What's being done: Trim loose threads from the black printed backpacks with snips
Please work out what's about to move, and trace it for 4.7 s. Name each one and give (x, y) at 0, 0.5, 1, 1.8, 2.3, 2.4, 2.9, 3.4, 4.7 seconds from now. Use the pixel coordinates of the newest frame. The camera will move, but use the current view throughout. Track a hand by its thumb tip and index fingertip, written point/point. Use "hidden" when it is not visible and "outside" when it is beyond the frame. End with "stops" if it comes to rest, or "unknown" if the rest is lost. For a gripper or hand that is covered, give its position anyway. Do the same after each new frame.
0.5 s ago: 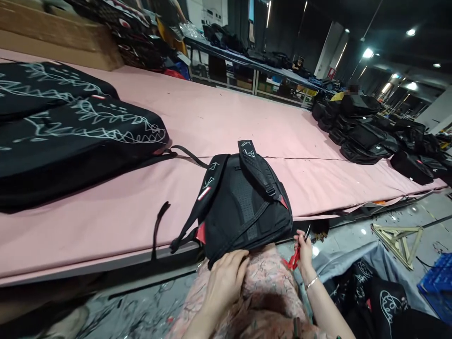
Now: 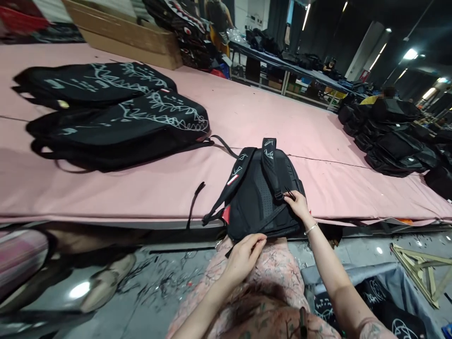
black printed backpack: (263, 196) (257, 213) stops
red-handled thread snips: (290, 196) (275, 237) (282, 226) (289, 232) (289, 236) (290, 234) (293, 233) (289, 236) (287, 235)
left hand: (265, 242)/(268, 241) (270, 221)/(262, 225) (267, 216)/(261, 215) (273, 229)/(273, 229) (273, 229)/(275, 232) (273, 226)/(276, 232) (276, 233)/(274, 235) stops
right hand: (285, 197)/(284, 194) (273, 238)/(266, 234) (275, 231)/(275, 220) (279, 233)/(278, 231) (280, 235)/(281, 237) (281, 235)/(283, 237) (284, 235)/(286, 230) (291, 239)/(289, 240) (280, 237)/(285, 237)

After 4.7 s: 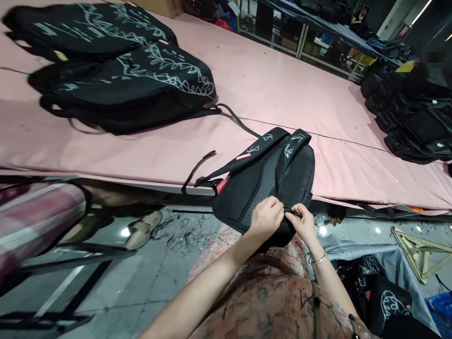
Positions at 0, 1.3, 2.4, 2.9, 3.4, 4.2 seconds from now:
black printed backpack: (267, 186) (274, 199) (274, 197) (274, 196) (275, 197) (271, 195)
red-handled thread snips: (294, 213) (255, 201) (242, 198) (249, 201) (249, 200) (241, 204)
left hand: (282, 208)/(284, 212) (222, 186)/(226, 189) (220, 197)/(221, 196) (217, 198)/(217, 197) unknown
right hand: (287, 214)/(291, 214) (246, 196)/(241, 188) (230, 189)/(232, 194) (233, 191)/(234, 197) (234, 193)/(245, 198) (243, 207)/(241, 198)

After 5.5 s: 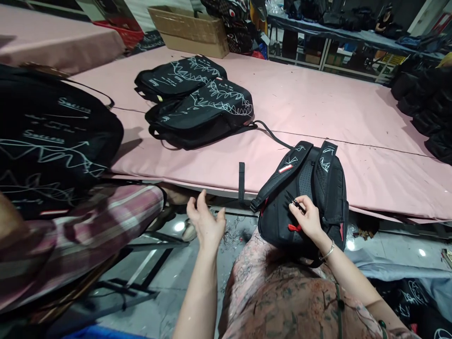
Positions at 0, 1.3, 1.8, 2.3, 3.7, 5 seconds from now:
black printed backpack: (305, 202) hidden hidden (294, 198) (308, 202) (308, 208)
red-handled thread snips: (297, 209) hidden hidden (270, 233) (292, 217) hidden
left hand: (227, 205)/(214, 197) (247, 213)/(247, 214) unknown

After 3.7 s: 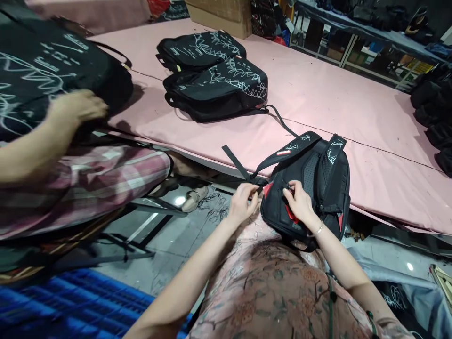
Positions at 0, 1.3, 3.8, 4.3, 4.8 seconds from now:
black printed backpack: (307, 190) (307, 192) hidden hidden (213, 49)
black printed backpack: hidden hidden outside (399, 272) (280, 182)
red-handled thread snips: (290, 200) hidden outside outside (339, 195)
left hand: (256, 195)/(259, 192) (264, 224)/(263, 226) unknown
right hand: (286, 191)/(287, 185) (278, 227)/(277, 228) outside outside (336, 185)/(332, 181)

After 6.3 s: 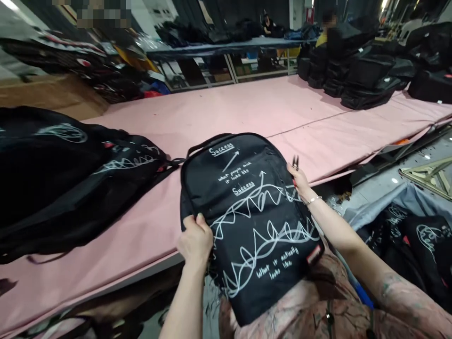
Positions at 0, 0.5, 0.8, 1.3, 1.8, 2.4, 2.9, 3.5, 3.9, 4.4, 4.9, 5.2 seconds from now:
black printed backpack: (251, 221) (241, 226) (249, 218) (251, 217) (248, 217) (250, 217) (248, 216) (249, 217) (248, 217) (245, 217) (242, 218) (241, 219)
red-handled thread snips: (295, 166) (330, 232) (328, 237) (315, 232) (325, 222) (319, 218) (317, 217) (318, 215) (314, 214) (312, 215) (303, 219) (302, 223)
left hand: (202, 217)/(196, 219) (234, 212)/(230, 203) (302, 217)/(304, 216) (302, 218)/(301, 222) (279, 207)/(279, 197) (298, 233)/(297, 223) (298, 214)/(300, 219) (286, 216)/(285, 215) (288, 237)/(292, 234) (285, 240)/(288, 236) stops
right hand: (286, 164)/(280, 170) (322, 212)/(322, 215) (326, 234)/(324, 234) (308, 232)/(311, 229) (317, 226)/(318, 222) (317, 202)/(313, 210) (318, 218)/(315, 217) (317, 216)/(315, 215) (312, 216)/(310, 216) (312, 216)/(309, 216) (306, 221)/(304, 220) (303, 224)/(301, 224)

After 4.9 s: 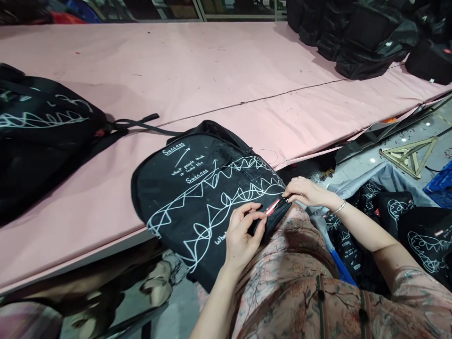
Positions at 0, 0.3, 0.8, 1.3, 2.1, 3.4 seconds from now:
red-handled thread snips: (285, 199) (282, 203) (279, 205) (289, 225) (303, 195) (298, 184)
left hand: (263, 221)/(265, 216) (263, 220)/(265, 216) (261, 219)/(264, 216) (260, 219)/(262, 217) (279, 244)/(285, 240) (271, 200)/(272, 206)
right hand: (287, 201)/(285, 200) (284, 204)/(282, 203) (281, 210)/(282, 208) (285, 230)/(284, 223) (293, 201)/(293, 196) (290, 195)/(288, 192)

